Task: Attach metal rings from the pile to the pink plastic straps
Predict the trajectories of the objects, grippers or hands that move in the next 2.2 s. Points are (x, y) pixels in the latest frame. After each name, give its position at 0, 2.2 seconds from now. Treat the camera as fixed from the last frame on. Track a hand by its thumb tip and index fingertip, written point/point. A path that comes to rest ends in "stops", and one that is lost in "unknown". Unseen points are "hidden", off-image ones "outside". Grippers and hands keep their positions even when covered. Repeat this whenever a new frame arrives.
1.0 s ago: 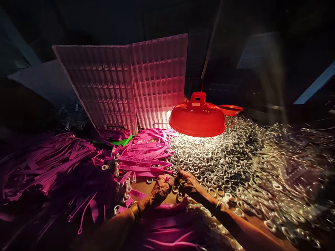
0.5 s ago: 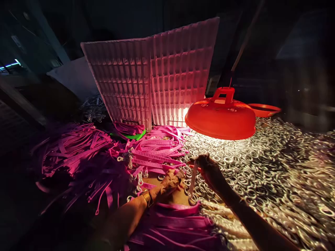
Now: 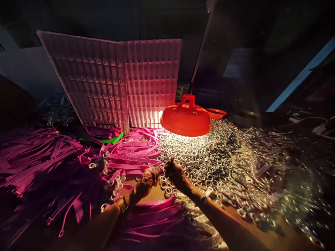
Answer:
right hand: (168, 164)/(168, 169) (173, 236)/(173, 220)

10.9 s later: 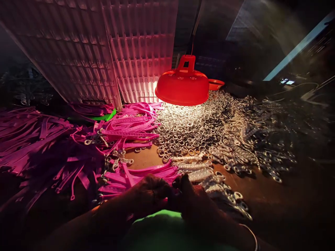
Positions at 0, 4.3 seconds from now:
left hand: (172, 187)/(171, 199) (159, 139)/(160, 143)
right hand: (177, 202)/(173, 187) (168, 138)/(172, 142)

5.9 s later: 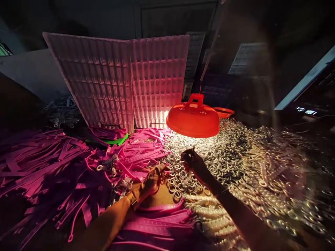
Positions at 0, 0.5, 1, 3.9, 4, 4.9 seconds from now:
pink plastic strap: hidden hidden hidden (162, 186) (177, 185) (167, 173)
right hand: (183, 154)/(184, 156) (175, 167)/(173, 167) (173, 167)/(173, 169) unknown

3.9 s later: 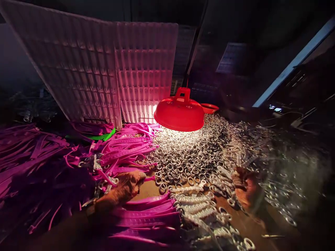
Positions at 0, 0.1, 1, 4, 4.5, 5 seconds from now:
pink plastic strap: (148, 179) (162, 178) (153, 167) hidden (149, 189) hidden
metal chain piece with ring: hidden (196, 166) hidden (165, 164) (162, 166) hidden
left hand: (146, 181)/(145, 185) (155, 179)/(158, 179) (160, 167)/(162, 171) unknown

